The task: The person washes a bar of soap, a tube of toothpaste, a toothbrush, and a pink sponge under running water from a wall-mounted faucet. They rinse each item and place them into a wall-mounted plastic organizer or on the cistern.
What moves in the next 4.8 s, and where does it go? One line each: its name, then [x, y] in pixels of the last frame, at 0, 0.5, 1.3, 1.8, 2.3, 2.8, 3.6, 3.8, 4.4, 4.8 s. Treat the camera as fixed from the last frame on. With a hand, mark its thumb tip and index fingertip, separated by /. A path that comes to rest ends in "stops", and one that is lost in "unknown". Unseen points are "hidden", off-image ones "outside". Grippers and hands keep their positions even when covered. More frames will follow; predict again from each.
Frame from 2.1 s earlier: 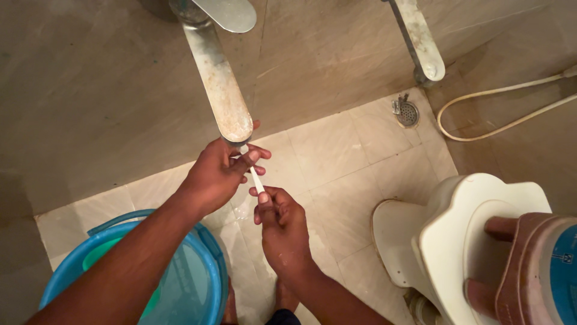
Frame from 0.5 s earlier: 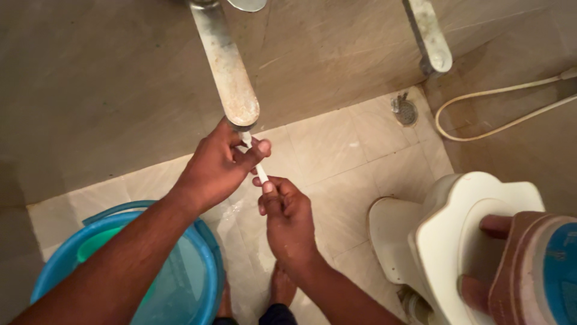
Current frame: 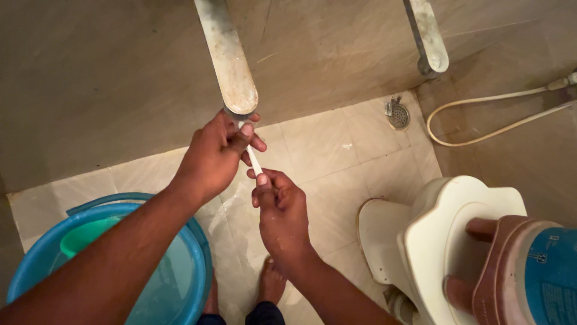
white toothbrush: [253, 161] [255, 167] [240, 176] [231, 182] [249, 204] outside hidden hidden hidden hidden
left hand: [252, 124]/[254, 121] [249, 127]/[257, 135] [181, 21]/outside outside outside outside/[200, 281] unknown
right hand: [259, 176]/[247, 178] [263, 181]/[250, 184] [206, 132]/[199, 99] [239, 197]/[235, 187] [262, 234]/[252, 217] outside unknown

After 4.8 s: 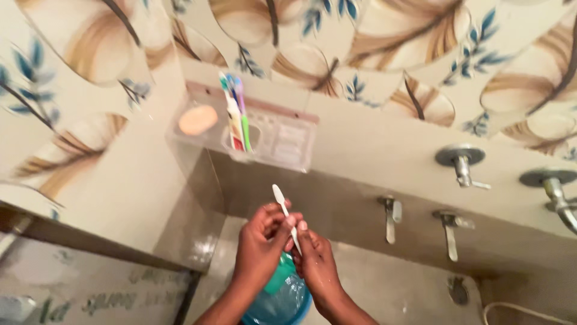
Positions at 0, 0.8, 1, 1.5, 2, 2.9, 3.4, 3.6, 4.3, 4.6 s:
white toothbrush: [288, 217] [239, 109] [245, 114] [251, 121] [245, 124] [240, 117] [255, 119] [263, 118] stops
cream and red toothpaste tube: [235, 126] [235, 126] [235, 126] [235, 126] [235, 126] [243, 130] [247, 128] [249, 130] [235, 131] [237, 132]
left hand: [290, 219]/[282, 199] [239, 102]/[241, 93] [249, 110]/[248, 104] [248, 125]/[245, 114] [246, 129]/[244, 123] [240, 121]/[233, 107] [244, 118]/[240, 103] [249, 122]/[243, 100] [237, 121]/[222, 113] [235, 125]/[221, 116]
right hand: [304, 226]/[294, 250] [278, 142]/[269, 148] [275, 131]/[266, 140] [259, 128]/[254, 126] [260, 137]/[255, 125] [248, 123]/[255, 113] [255, 118]/[260, 113] [263, 116]/[269, 113] [261, 116]/[261, 112] [260, 115]/[261, 111]

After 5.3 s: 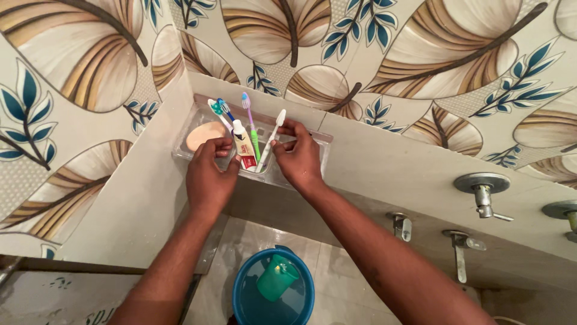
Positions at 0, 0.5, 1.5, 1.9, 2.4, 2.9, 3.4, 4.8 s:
left hand: [238, 158]/[228, 144] [246, 171]/[234, 152] [377, 309]/[386, 291] outside outside outside unknown
right hand: [274, 143]/[283, 123] [280, 154]/[294, 135] [381, 288]/[380, 265] outside outside outside unknown

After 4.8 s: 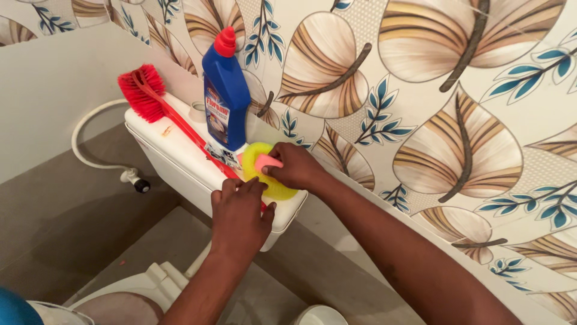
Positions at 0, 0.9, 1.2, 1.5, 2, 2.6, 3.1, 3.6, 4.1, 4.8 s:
pink soap bar: [268, 164] [286, 145] [289, 148] [297, 158] [297, 177] outside outside hidden outside outside
left hand: [271, 207]/[263, 186] [271, 206]/[260, 194] [284, 192]/[282, 168] [281, 191]/[275, 159] [285, 183]/[276, 173] outside outside unknown
right hand: [264, 171]/[272, 158] [288, 142]/[290, 140] [291, 146]/[288, 143] [302, 154]/[296, 152] [303, 175]/[290, 169] outside outside unknown

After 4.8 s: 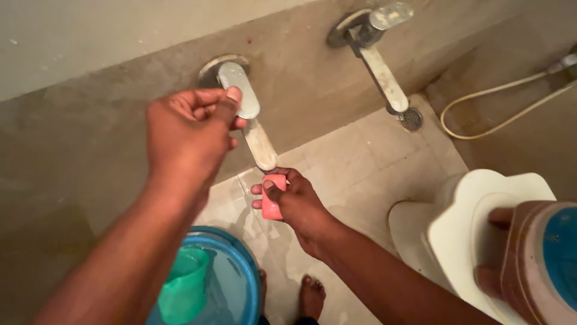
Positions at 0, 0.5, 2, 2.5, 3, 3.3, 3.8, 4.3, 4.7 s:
pink soap bar: [273, 196] [266, 184] [233, 194] [236, 185] [238, 182] [251, 180] [293, 168] [313, 181] [314, 189]
left hand: [239, 93]/[237, 99] [215, 125]/[219, 125] [212, 175]/[235, 167] [216, 166]/[241, 158] [225, 164]/[237, 164] [229, 160]/[256, 150] [281, 155]/[293, 148] [262, 150]/[267, 150] [264, 146]/[265, 140]
right hand: [268, 181]/[267, 176] [264, 163]/[262, 160] [233, 148]/[241, 158] [238, 139]/[234, 143] [224, 148]/[218, 153] [245, 163]/[260, 148] [293, 139]/[281, 148] [330, 159]/[310, 161] [332, 165]/[311, 167]

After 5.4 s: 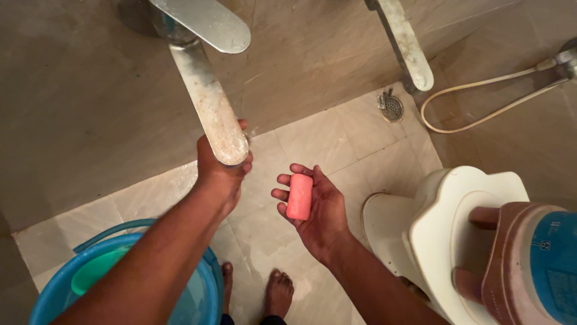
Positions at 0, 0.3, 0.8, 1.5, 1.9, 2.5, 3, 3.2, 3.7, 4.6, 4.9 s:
pink soap bar: [299, 197] [295, 198] [215, 188] [198, 190] [209, 187] [230, 179] [224, 174] [220, 175] [224, 197] [299, 316] outside
chrome faucet lever handle: [203, 18] [203, 18] [203, 18] [203, 18] [203, 18] [203, 18] [196, 13] [189, 21] [179, 48] [179, 48] hidden
left hand: [245, 134]/[249, 133] [243, 145]/[246, 144] [186, 155]/[225, 147] [171, 159]/[199, 155] [194, 150]/[213, 158] [211, 139]/[245, 126] [199, 138]/[229, 137] [200, 137]/[232, 133] [203, 161]/[235, 153] [283, 280]/[300, 280] [293, 310]/[291, 307]
right hand: [319, 167]/[294, 170] [308, 169]/[287, 172] [232, 151]/[208, 145] [197, 138]/[185, 143] [196, 145]/[204, 153] [214, 99]/[218, 73] [205, 27]/outside [198, 38]/[216, 3] [302, 152]/[291, 135] [325, 301]/[310, 280] outside/[303, 317]

